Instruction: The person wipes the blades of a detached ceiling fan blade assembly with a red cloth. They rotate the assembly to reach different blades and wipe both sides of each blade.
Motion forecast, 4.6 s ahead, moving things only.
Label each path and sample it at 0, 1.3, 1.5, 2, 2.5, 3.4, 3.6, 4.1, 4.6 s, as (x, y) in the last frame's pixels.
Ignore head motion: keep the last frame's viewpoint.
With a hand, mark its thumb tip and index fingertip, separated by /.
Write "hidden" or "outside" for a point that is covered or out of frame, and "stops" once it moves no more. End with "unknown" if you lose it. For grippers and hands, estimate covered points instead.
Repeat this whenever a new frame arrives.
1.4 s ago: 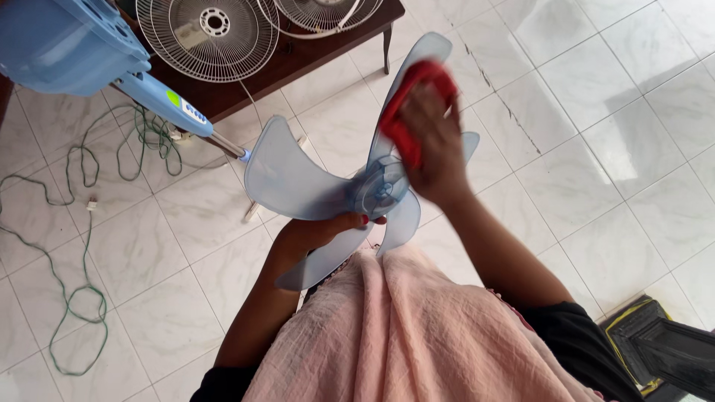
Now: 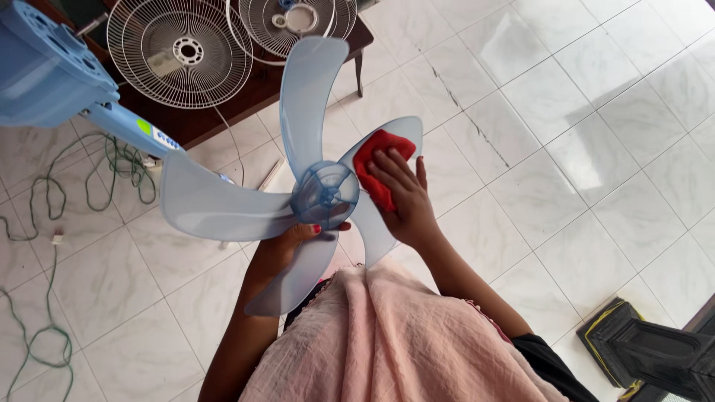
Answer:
translucent blue fan blade assembly: (326, 194) (342, 181) (358, 183) (351, 168) (275, 147) (108, 256) (112, 295) (185, 305) (166, 311)
red cloth: (381, 165) (372, 182) (356, 210) (350, 192) (310, 231) (260, 312) (312, 234) (295, 261) (284, 264)
left hand: (320, 214)/(335, 196) (316, 196)/(348, 194) (314, 198)/(357, 190) (300, 194)/(355, 172) (214, 196)/(286, 152) (70, 349)/(124, 245) (110, 336)/(129, 283) (162, 352)/(196, 299) (139, 356)/(175, 305)
right hand: (377, 199)/(373, 167) (360, 214)/(361, 180) (350, 239)/(340, 210) (341, 223)/(336, 190) (312, 271)/(294, 238) (299, 327)/(253, 324) (329, 238)/(314, 215) (294, 295)/(274, 265) (301, 293)/(271, 270)

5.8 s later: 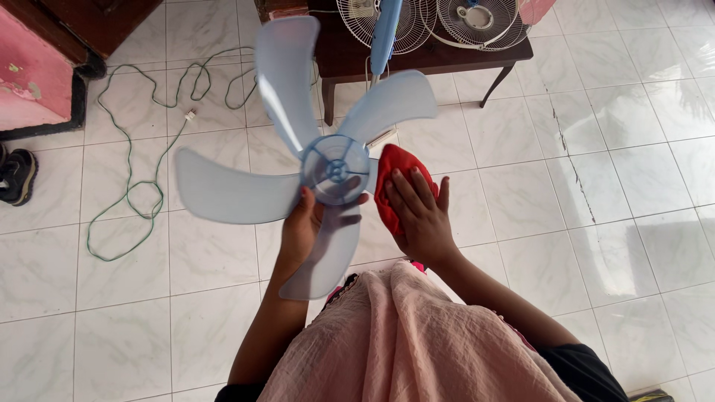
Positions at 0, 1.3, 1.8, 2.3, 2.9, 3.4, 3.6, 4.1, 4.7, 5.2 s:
translucent blue fan blade assembly: (336, 170) (328, 177) (364, 193) (360, 177) (358, 185) (354, 139) (349, 136) (326, 155) (344, 166) (345, 178)
red cloth: (402, 185) (475, 154) (438, 143) (398, 164) (376, 183) (356, 214) (360, 210) (406, 203) (413, 214) (427, 208)
left hand: (303, 185)/(339, 167) (304, 197)/(328, 176) (338, 211)/(362, 207) (319, 199)/(348, 189) (335, 195)/(362, 179) (298, 179)/(356, 151) (308, 168)/(353, 151) (321, 171)/(317, 147) (341, 199)/(307, 183) (318, 203)/(309, 176)
right hand: (394, 216)/(392, 181) (471, 162)/(469, 144) (419, 171)/(433, 134) (396, 191)/(393, 161) (368, 218)/(363, 185) (356, 252)/(345, 216) (365, 244)/(349, 210) (427, 185)/(404, 180) (421, 230)/(402, 195) (436, 217)/(426, 202)

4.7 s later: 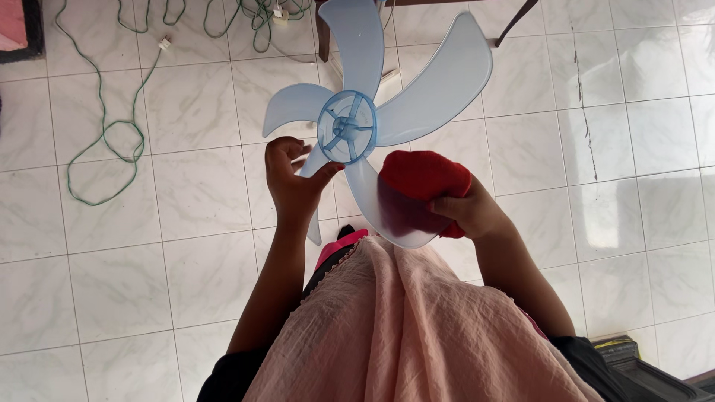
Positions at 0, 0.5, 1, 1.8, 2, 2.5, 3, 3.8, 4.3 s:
translucent blue fan blade assembly: (346, 127) (347, 140) (366, 124) (362, 115) (327, 97) (323, 98) (323, 74) (404, 143) (362, 123)
red cloth: (422, 190) (437, 178) (382, 169) (399, 163) (433, 137) (425, 134) (360, 189) (480, 114) (436, 145)
left hand: (342, 165)/(303, 143) (315, 169)/(305, 134) (334, 161)/(319, 117) (330, 161)/(302, 109) (306, 152)/(263, 108) (302, 154)/(258, 110) (313, 144)/(275, 100) (353, 184)/(362, 134) (319, 171)/(311, 120)
right hand: (430, 210)/(412, 165) (446, 190)/(437, 171) (386, 198)/(376, 167) (399, 189)/(390, 158) (420, 171)/(419, 134) (419, 162)/(424, 128) (362, 220)/(345, 198) (468, 131)/(468, 116) (437, 172)/(438, 144)

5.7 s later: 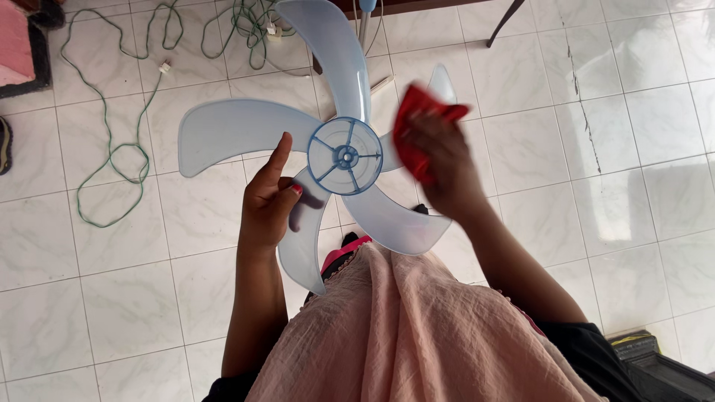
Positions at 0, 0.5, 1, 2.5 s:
translucent blue fan blade assembly: (344, 156) (344, 145) stops
red cloth: (422, 130) (412, 145) (429, 131) (445, 150)
right hand: (421, 165)/(406, 135) (424, 183)/(400, 154) (433, 162)/(420, 130) (462, 137)/(446, 122)

